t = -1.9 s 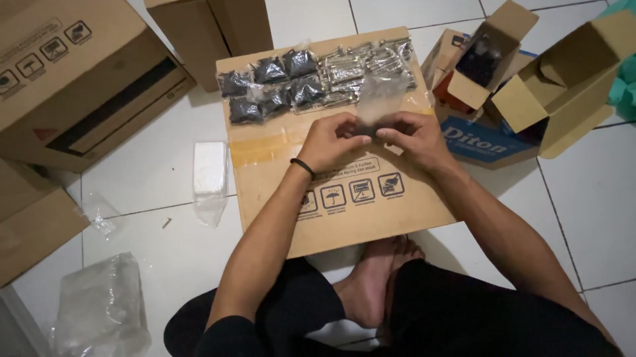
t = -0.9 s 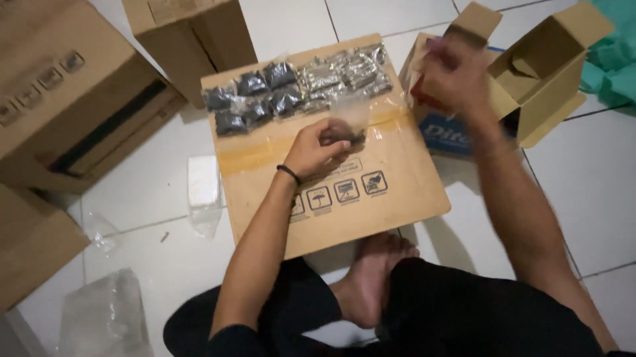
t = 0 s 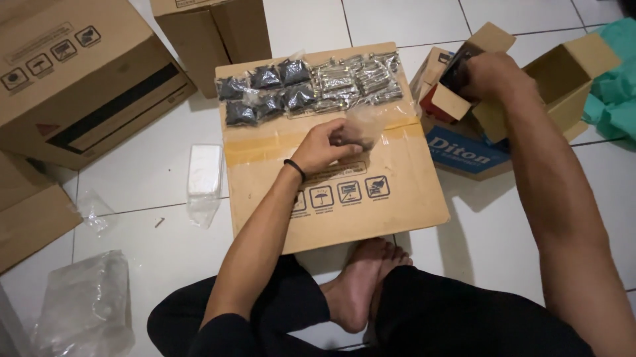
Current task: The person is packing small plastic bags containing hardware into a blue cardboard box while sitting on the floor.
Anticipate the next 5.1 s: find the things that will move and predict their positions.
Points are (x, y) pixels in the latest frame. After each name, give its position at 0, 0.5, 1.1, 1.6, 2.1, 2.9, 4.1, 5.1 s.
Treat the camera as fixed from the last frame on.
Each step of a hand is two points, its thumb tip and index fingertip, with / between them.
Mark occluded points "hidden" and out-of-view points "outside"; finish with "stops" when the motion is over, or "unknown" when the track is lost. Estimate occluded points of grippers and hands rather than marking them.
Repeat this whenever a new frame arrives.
pinch of black screws: hidden hidden (461, 66) (377, 87) (373, 90) hidden hidden hidden
right hand: (464, 94)/(468, 91) (472, 84)/(468, 72) (462, 66)/(461, 61) (381, 90)/(375, 80) (379, 96)/(375, 86) (368, 124)/(367, 115) (363, 145)/(367, 135) (369, 138)/(369, 133)

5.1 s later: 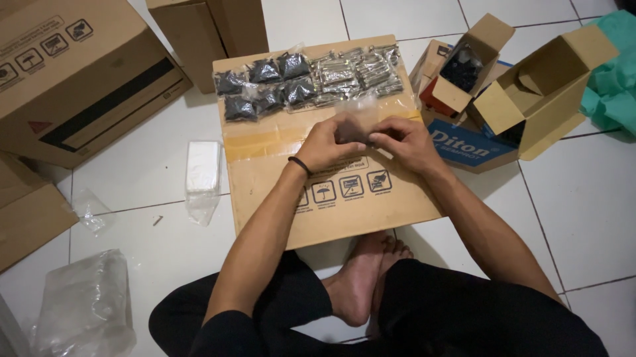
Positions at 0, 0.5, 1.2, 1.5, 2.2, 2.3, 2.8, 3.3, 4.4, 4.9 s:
clear plastic bag of black screws: (356, 122) (360, 119) (356, 122) (356, 122) (365, 123) (365, 125) (366, 129) (367, 123) (368, 132) (366, 129)
right hand: (370, 134)/(370, 129) (369, 139)/(370, 129) (367, 147)/(370, 133) (365, 143)/(369, 135) (371, 138)/(372, 128) (371, 139)/(372, 129) (371, 141)/(371, 132) (373, 137)/(371, 129) (453, 76)/(452, 76) (448, 83)/(450, 73)

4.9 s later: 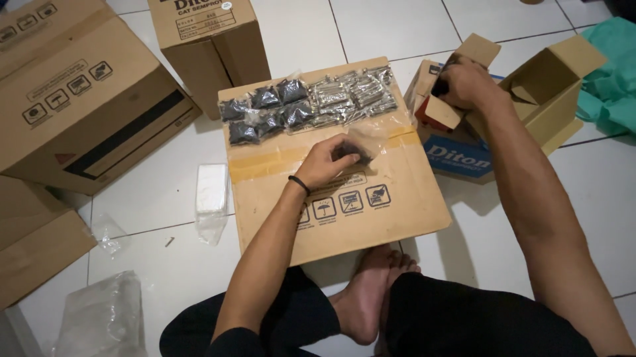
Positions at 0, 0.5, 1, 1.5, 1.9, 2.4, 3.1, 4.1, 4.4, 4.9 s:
small black screw: hidden hidden hidden (386, 94) (367, 116) (369, 119) (367, 131) (369, 131) (369, 127) (371, 134)
right hand: (438, 97)/(440, 88) (439, 93)/(440, 91) (451, 94)/(447, 86) (391, 99)/(388, 94) (371, 122)/(369, 113) (372, 126)/(369, 116) (372, 134)/(366, 128) (378, 129)/(370, 126) (373, 127)/(367, 131) (378, 135)/(372, 133)

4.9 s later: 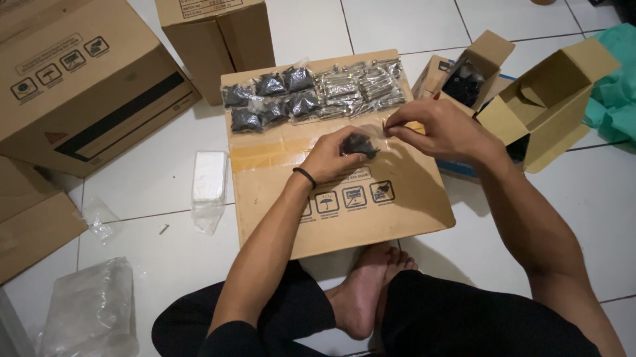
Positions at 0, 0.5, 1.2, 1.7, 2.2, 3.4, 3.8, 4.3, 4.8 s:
left hand: (366, 159)/(367, 133) (366, 158)/(368, 134) (359, 136)/(363, 130) (367, 141)/(369, 132) (367, 144)/(369, 133) (368, 143)/(370, 132) (371, 151)/(374, 132) stops
right hand: (392, 130)/(385, 129) (385, 134)/(379, 130) (389, 128)/(382, 125) (392, 124)/(385, 123) (388, 137)/(387, 136) (393, 131)/(388, 128) (391, 110)/(389, 105) (390, 119)/(384, 119) (381, 138)/(375, 135)

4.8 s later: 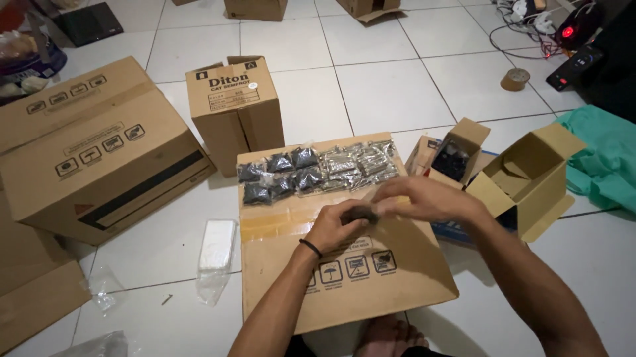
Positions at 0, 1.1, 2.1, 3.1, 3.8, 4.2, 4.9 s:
left hand: (367, 223)/(372, 204) (370, 230)/(362, 204) (372, 235)/(365, 214) (368, 231)/(370, 218) stops
right hand: (379, 212)/(374, 209) (366, 218)/(369, 219) (364, 230)/(367, 217) (458, 158)/(448, 150) (454, 176)/(452, 175) (452, 175)/(449, 176) (415, 177)/(415, 175)

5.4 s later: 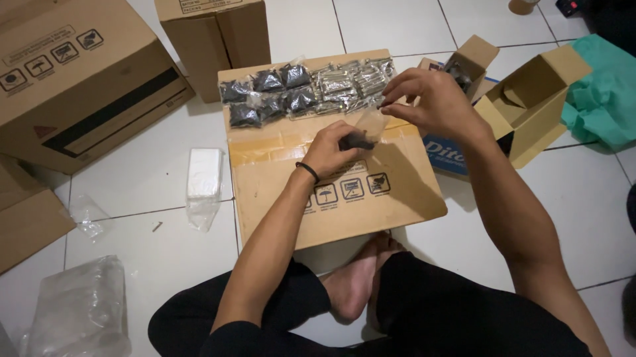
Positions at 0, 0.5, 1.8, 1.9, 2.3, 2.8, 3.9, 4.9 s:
small black screw: hidden hidden hidden hidden hidden (453, 78) (383, 115) hidden
right hand: (384, 111)/(382, 104) (391, 126)/(396, 121) (456, 96)/(446, 89) (453, 95)/(444, 90) (450, 96)/(445, 94) (455, 80)/(457, 75) (383, 117)/(384, 108) (352, 157)/(356, 137)

